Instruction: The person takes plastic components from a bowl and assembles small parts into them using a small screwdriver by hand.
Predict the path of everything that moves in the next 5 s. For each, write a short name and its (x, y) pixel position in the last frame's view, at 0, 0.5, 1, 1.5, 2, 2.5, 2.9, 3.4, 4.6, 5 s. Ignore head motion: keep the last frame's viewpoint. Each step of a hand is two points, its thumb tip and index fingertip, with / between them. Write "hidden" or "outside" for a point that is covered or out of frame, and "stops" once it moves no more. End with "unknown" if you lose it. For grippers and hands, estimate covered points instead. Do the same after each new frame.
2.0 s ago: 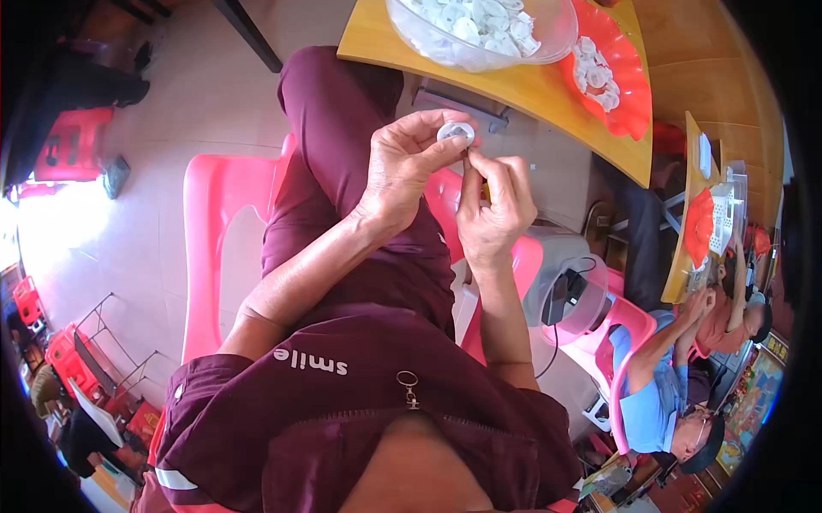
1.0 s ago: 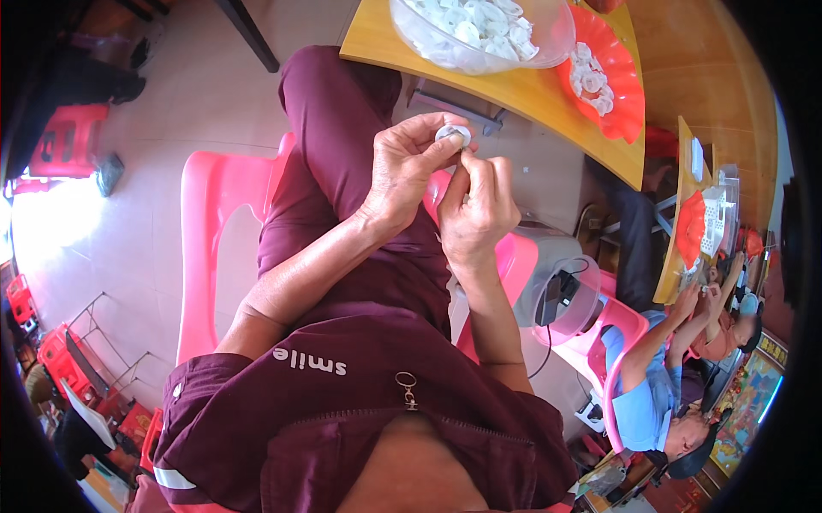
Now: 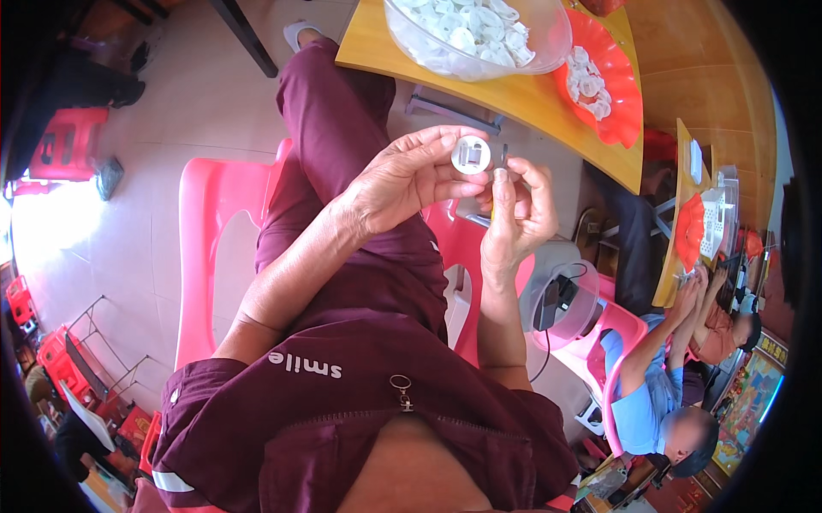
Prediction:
round white plastic component: (471, 155) (462, 156) (469, 169) (461, 157) (451, 154) (440, 151) (580, 111) hidden hidden hidden
small yellow-handled screwdriver: (501, 182) (490, 189) (496, 192) (492, 193) (485, 198) (463, 203) (457, 188) (450, 172) (448, 177) (442, 177)
left hand: (447, 131)/(480, 134) (437, 125)/(470, 144) (469, 167)/(473, 155) (457, 138)/(466, 139) (440, 134)/(461, 135) (446, 158)/(453, 141) (582, 128)/(600, 107) (644, 449)/(655, 444) outside outside
right hand: (498, 173)/(508, 162) (488, 174)/(494, 157) (464, 174)/(476, 169) (481, 176)/(480, 154) (473, 178)/(477, 159) (456, 187)/(453, 176) (453, 174)/(449, 174) (447, 171)/(447, 170) (448, 175)/(446, 170) (443, 173)/(440, 169)

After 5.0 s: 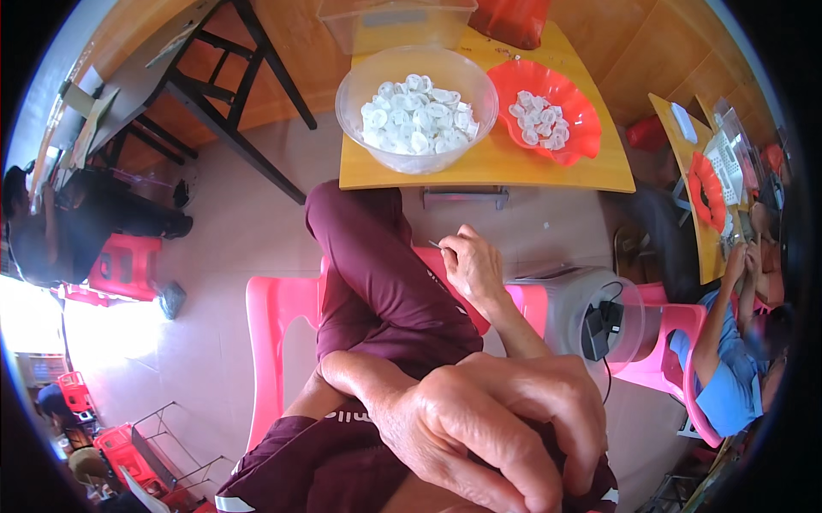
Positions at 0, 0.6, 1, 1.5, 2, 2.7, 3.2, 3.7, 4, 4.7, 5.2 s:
round white plastic component: hidden hidden hidden hidden hidden hidden (429, 172) (458, 234) (460, 231) (450, 228) (449, 227)
small yellow-handled screwdriver: (448, 253) (447, 252) (442, 255) (446, 253) (447, 253) (446, 250) (480, 242) (495, 242) (495, 246) (484, 254) (482, 254)
left hand: outside outside (485, 488)/(539, 487) (510, 422)/(518, 437) (447, 201)/(428, 216) (433, 99)/(432, 88) (432, 169)/(436, 156) (459, 244)/(458, 216) (456, 246)/(458, 215) (443, 238)/(447, 212) (443, 237)/(445, 211)
right hand: (448, 249)/(444, 247) (447, 251)/(447, 251) (441, 250)/(438, 248) (447, 250)/(445, 248) (448, 247)/(450, 252) (448, 248)/(448, 247) (476, 219)/(471, 217) (466, 230)/(467, 226) (474, 228)/(477, 223) (473, 239)/(463, 217) (461, 243)/(458, 225)

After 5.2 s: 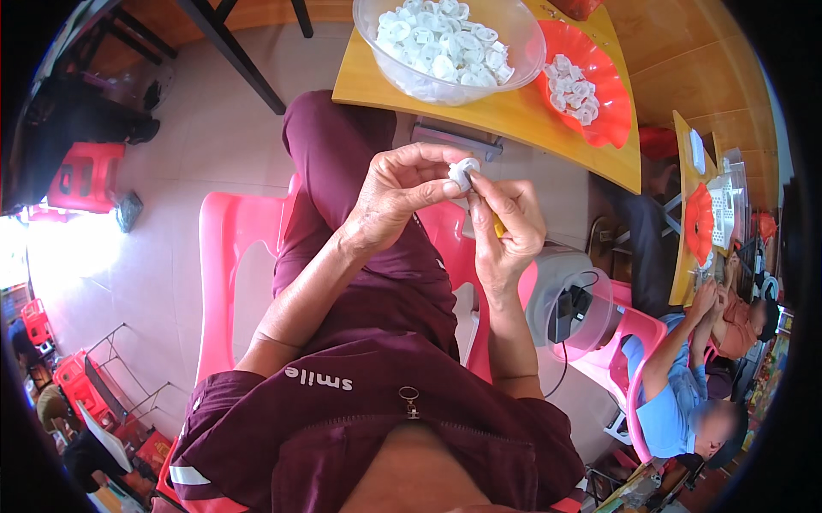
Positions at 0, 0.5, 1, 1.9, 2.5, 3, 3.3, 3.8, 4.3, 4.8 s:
round white plastic component: (464, 174) (464, 173) (464, 172) (465, 173) (458, 170) (451, 169) (451, 170) (438, 177) stops
small yellow-handled screwdriver: (493, 215) (493, 213) (493, 213) (490, 221) (481, 223) (470, 220) (477, 221) (472, 221) stops
right hand: (470, 195)/(476, 175) (472, 197)/(479, 175) (470, 194)/(475, 174) (479, 200)/(474, 178) (468, 205)/(465, 176) (464, 210)/(456, 174) (464, 202)/(460, 173) (461, 204)/(458, 177) (462, 206)/(452, 180) (464, 204)/(451, 181)

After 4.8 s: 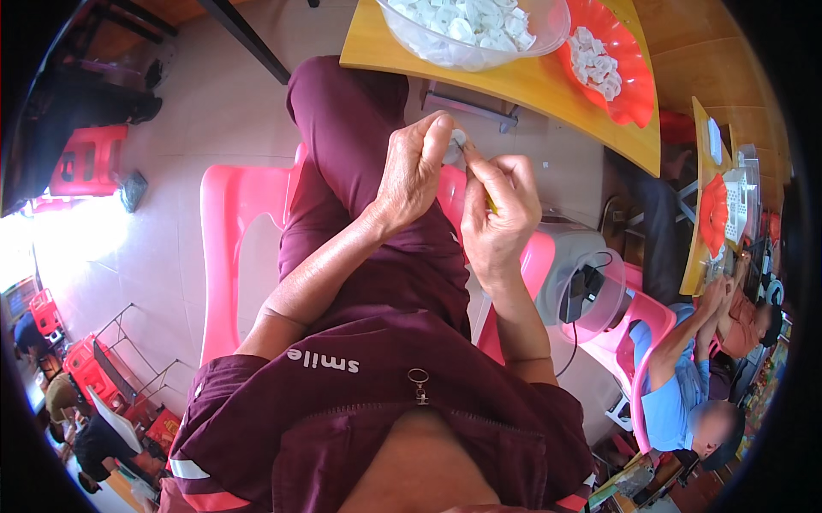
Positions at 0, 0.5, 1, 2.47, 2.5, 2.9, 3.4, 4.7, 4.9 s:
round white plastic component: (455, 145) (448, 151) (449, 157) (476, 150) (481, 145) (508, 163) (438, 196) (441, 175) (439, 176)
small yellow-handled screwdriver: (488, 196) (491, 198) (494, 199) (523, 207) (534, 206) (584, 214) (534, 274) (482, 243) (481, 244)
left hand: (443, 118)/(457, 144) (447, 132)/(439, 146) (449, 116)/(463, 162) (472, 113)/(489, 155) (476, 110)/(497, 153) (482, 100)/(538, 165) (387, 117)/(489, 201) (423, 137)/(439, 165) (420, 137)/(436, 164)
right hand: (481, 175)/(469, 150) (462, 183)/(455, 157) (483, 179)/(475, 157) (509, 183)/(505, 156) (520, 181)/(520, 154) (566, 186)/(579, 164) (528, 223)/(523, 201) (488, 226)/(456, 206) (483, 227)/(450, 205)

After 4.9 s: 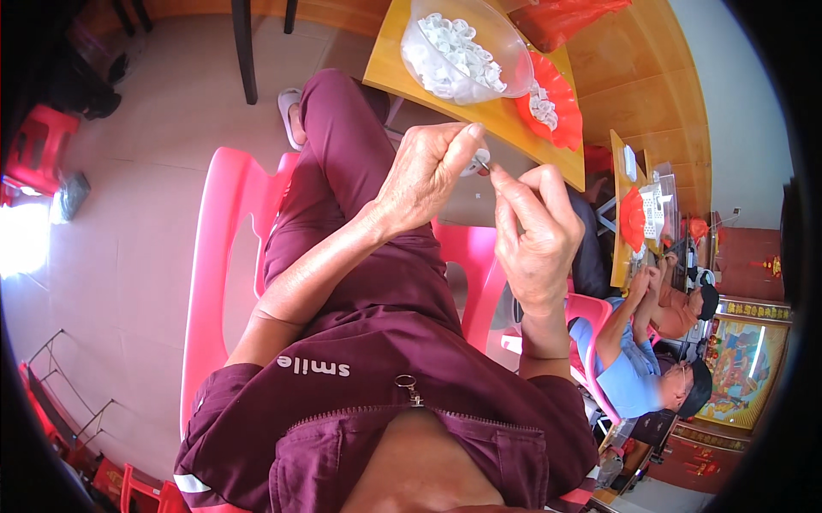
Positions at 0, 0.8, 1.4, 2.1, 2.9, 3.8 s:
round white plastic component: (477, 160) (473, 154) (462, 157) (453, 147) (493, 164) (490, 163)
small yellow-handled screwdriver: (511, 200) (499, 196) (478, 195) (488, 188) (528, 196) (528, 185)
left hand: (476, 130)/(466, 156) (467, 125)/(468, 156) (461, 122)/(456, 159) (453, 111)/(456, 155) (480, 158)/(489, 145) (478, 167)/(486, 151)
right hand: (507, 193)/(497, 172) (498, 188)/(490, 173) (477, 197)/(474, 177) (481, 178)/(479, 160) (497, 168)/(509, 152) (495, 164)/(505, 150)

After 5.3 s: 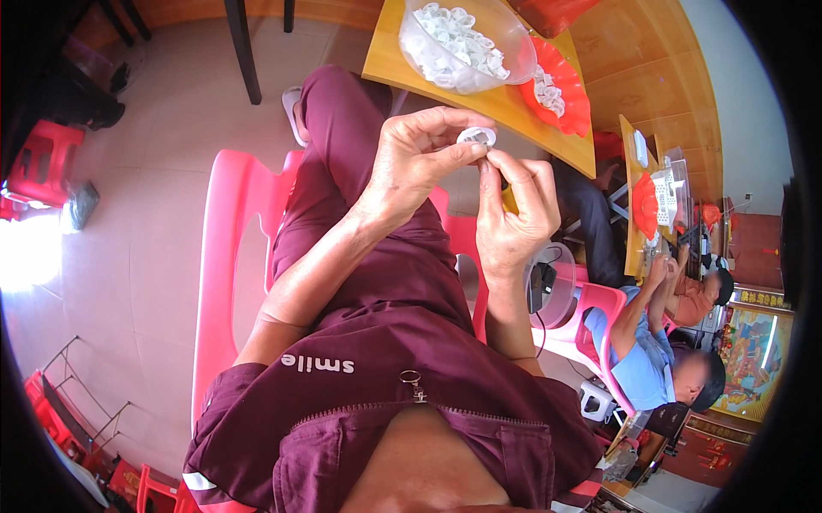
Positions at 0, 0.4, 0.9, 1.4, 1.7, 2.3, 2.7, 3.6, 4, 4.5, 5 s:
round white plastic component: (477, 139) (474, 137) (470, 136) (470, 137) (470, 137) (469, 137) (469, 137) (461, 133) (457, 132) (456, 131) (451, 130)
small yellow-handled screwdriver: (505, 189) (502, 188) (498, 187) (497, 188) (494, 191) (502, 188) (501, 188) (488, 184) (486, 182) stops
right hand: (486, 164)/(494, 150) (483, 160)/(492, 148) (479, 160)/(485, 153) (477, 161)/(484, 154) (479, 162)/(485, 156) (487, 164)/(491, 150) (486, 166)/(489, 153) (474, 164)/(474, 151) (473, 167)/(473, 149) (472, 165)/(473, 148) (469, 155)/(467, 146)

